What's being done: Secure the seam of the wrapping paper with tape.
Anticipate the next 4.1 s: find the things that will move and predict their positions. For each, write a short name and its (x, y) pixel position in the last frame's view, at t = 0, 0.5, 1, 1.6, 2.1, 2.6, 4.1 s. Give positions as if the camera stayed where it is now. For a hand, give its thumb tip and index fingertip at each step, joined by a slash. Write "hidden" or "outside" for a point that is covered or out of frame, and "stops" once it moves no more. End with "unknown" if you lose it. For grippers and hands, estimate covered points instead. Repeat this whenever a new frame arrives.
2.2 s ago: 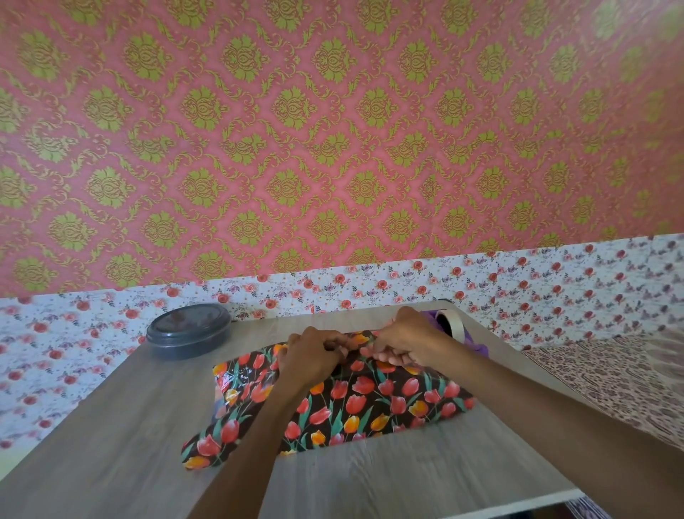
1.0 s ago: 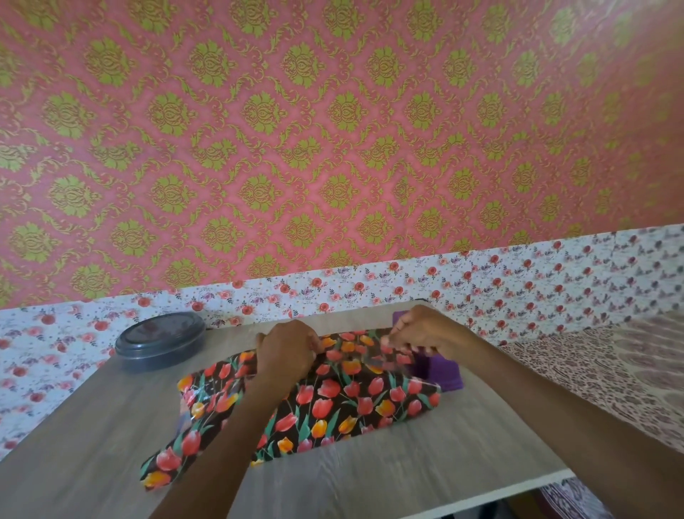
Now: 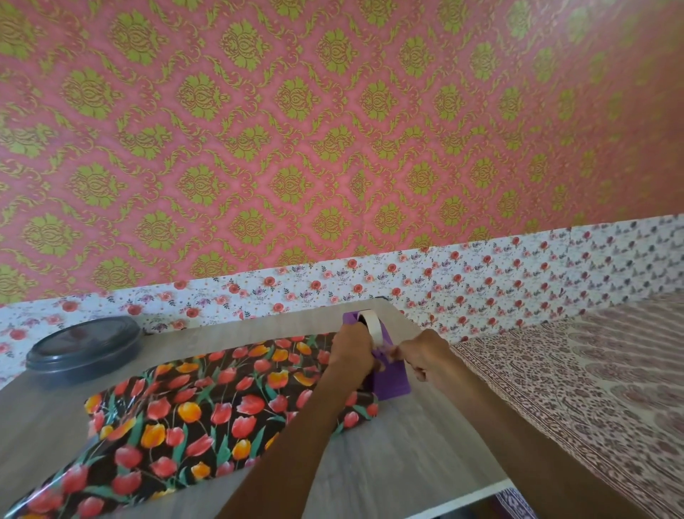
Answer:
box in tulip-print wrapping paper: (203, 415) (203, 415) (203, 415) (203, 415) (203, 415) (189, 426) (196, 426)
strip of clear tape: hidden (388, 344) (242, 341) (171, 332) (164, 343) (165, 389) hidden
left hand: (387, 369)/(370, 351) (363, 342)/(368, 327) (239, 335)/(242, 341) (151, 337)/(147, 343) (159, 334)/(158, 339) (157, 390)/(143, 397) (151, 396)/(146, 390)
right hand: (388, 361)/(405, 362) (391, 352)/(392, 354) (254, 353)/(243, 351) (190, 325)/(186, 326) (179, 349)/(172, 348) (166, 381)/(183, 381) (163, 385)/(196, 381)

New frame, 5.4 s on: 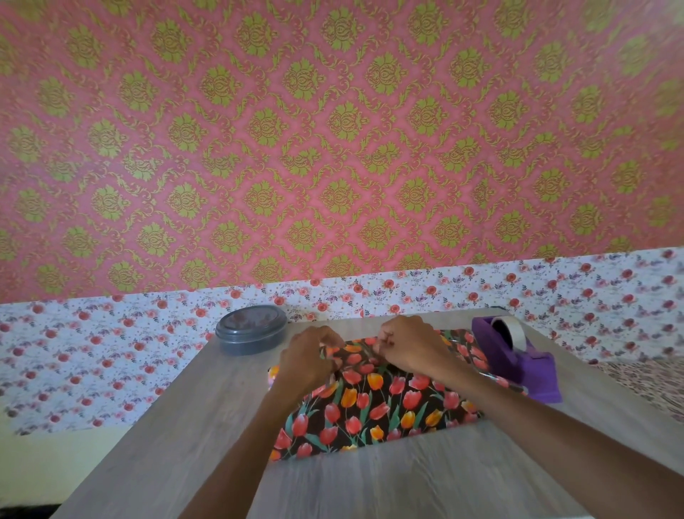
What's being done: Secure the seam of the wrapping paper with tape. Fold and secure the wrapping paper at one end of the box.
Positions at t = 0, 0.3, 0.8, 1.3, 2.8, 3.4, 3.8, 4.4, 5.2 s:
box in tulip-print wrapping paper: (376, 394) (382, 392) (391, 391) (389, 375) (373, 284) (379, 324) (375, 306) (388, 316) (383, 325)
left hand: (341, 359)/(343, 352) (356, 341)/(364, 335) (391, 358)/(379, 347) (388, 357)/(365, 302) (375, 305)/(347, 287) (370, 370)/(352, 326) (404, 340)/(381, 340) (302, 318)/(311, 287) (386, 330)/(358, 324)
right hand: (377, 346)/(381, 355) (400, 386)/(385, 362) (423, 424)/(397, 334) (431, 386)/(386, 323) (401, 297)/(408, 275) (407, 375)/(412, 294) (393, 367)/(411, 282) (410, 366)/(412, 334) (400, 326)/(407, 307)

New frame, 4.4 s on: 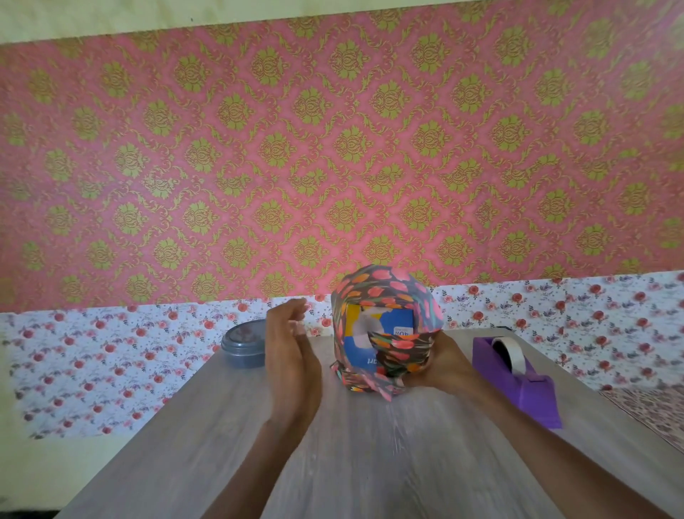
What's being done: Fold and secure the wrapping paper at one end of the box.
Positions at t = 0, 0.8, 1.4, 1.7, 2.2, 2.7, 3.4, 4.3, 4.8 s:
box in tulip-print wrapping paper: (383, 334) (375, 343) (382, 339) (386, 332) (386, 344) (389, 347) (398, 343) (402, 343) (392, 343)
left hand: (296, 334)/(305, 304) (379, 348)/(354, 341) (369, 338)/(352, 341) (373, 321)/(353, 329) (369, 335)/(348, 327) (387, 336)/(361, 321) (361, 329)/(358, 358) (370, 312)/(384, 298) (384, 353)/(343, 331)
right hand: (403, 385)/(408, 353) (393, 345)/(401, 325) (396, 329)/(406, 318) (397, 316)/(409, 312) (401, 325)/(412, 325) (397, 332)/(409, 324) (413, 326)/(423, 324) (408, 324)/(419, 334) (407, 329)/(418, 324)

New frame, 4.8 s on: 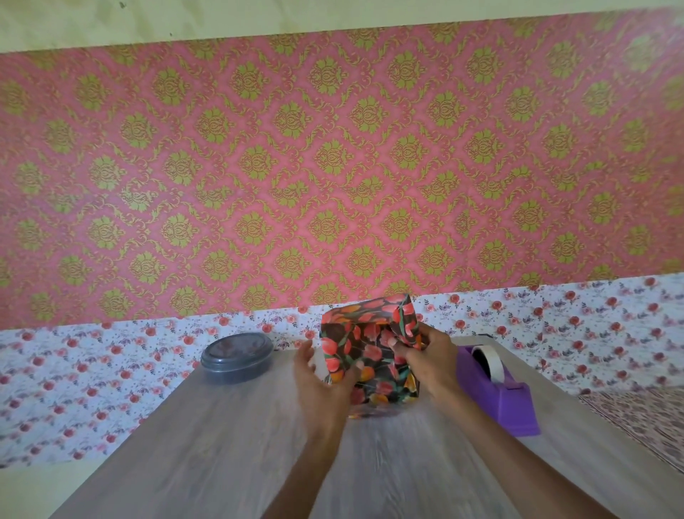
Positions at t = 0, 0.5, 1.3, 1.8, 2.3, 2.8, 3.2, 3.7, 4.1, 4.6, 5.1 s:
box in tulip-print wrapping paper: (371, 355) (373, 341) (365, 353) (365, 354) (366, 351) (362, 360) (360, 351) (367, 362) (370, 364) (361, 364) (387, 361)
left hand: (362, 365)/(322, 344) (372, 322)/(333, 323) (362, 335)/(316, 343) (361, 339)/(311, 345) (363, 342)/(324, 350) (343, 340)/(314, 335) (364, 371)/(377, 357) (353, 344)/(364, 318) (350, 341)/(362, 321) (346, 359)/(307, 333) (374, 350)/(350, 334)
right hand: (385, 341)/(396, 335) (381, 318)/(395, 323) (400, 310)/(416, 336) (384, 338)/(401, 350) (390, 335)/(395, 341) (390, 335)/(398, 342) (391, 337)/(398, 345) (390, 342)/(393, 338) (387, 337)/(393, 333) (371, 341)/(390, 338) (400, 340)/(417, 335)

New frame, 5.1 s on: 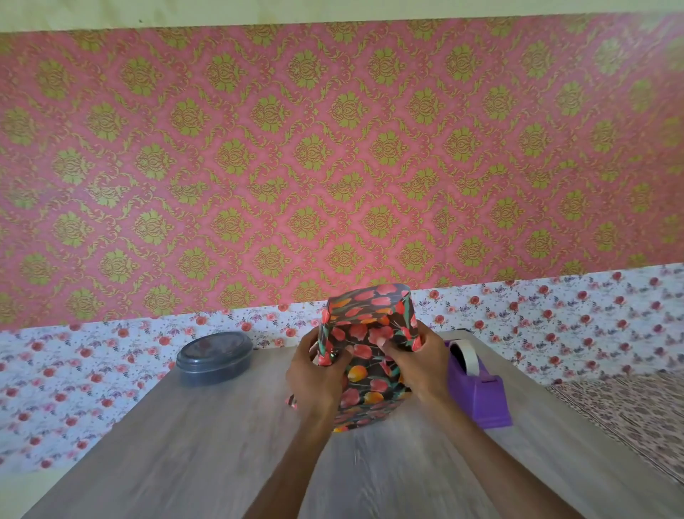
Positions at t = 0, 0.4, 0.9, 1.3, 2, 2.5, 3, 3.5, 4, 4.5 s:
purple tape dispenser: (477, 382) (463, 382) (473, 383) (467, 385) (459, 377) stops
strip of clear tape: hidden hidden hidden hidden hidden (465, 395) (429, 363) hidden hidden hidden
right hand: (376, 336)/(393, 331) (466, 347)/(458, 348) (486, 375)/(490, 380) (465, 380)/(466, 380) (459, 383)/(465, 385) (468, 401)/(471, 403) (423, 393)/(423, 352) (385, 345)/(449, 309) (376, 344)/(388, 344) (389, 337)/(390, 340)

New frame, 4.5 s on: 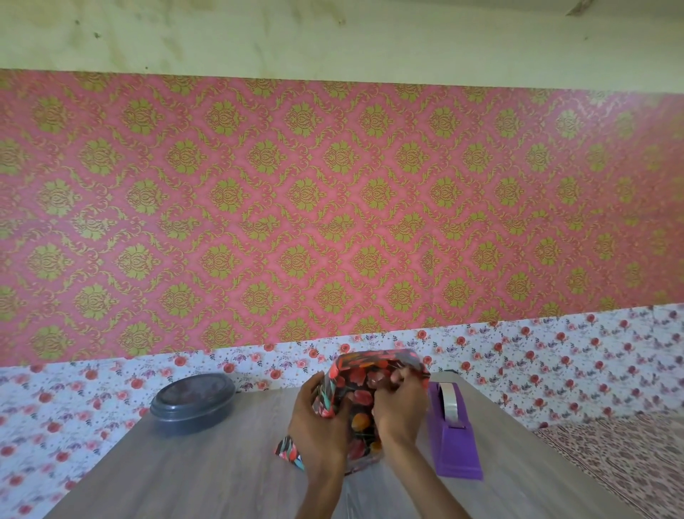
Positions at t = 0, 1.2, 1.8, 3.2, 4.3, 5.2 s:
box in tulip-print wrapping paper: (356, 409) (355, 418) (353, 417) (348, 412) (344, 434) (343, 428)
left hand: (349, 398)/(327, 377) (349, 400)/(322, 378) (343, 400)/(319, 378) (305, 381)/(304, 404) (281, 390)/(301, 380) (294, 366)/(301, 375)
right hand: (384, 382)/(386, 386) (385, 375)/(391, 384) (368, 380)/(388, 390) (379, 368)/(389, 382) (400, 382)/(384, 369) (391, 373)/(381, 358)

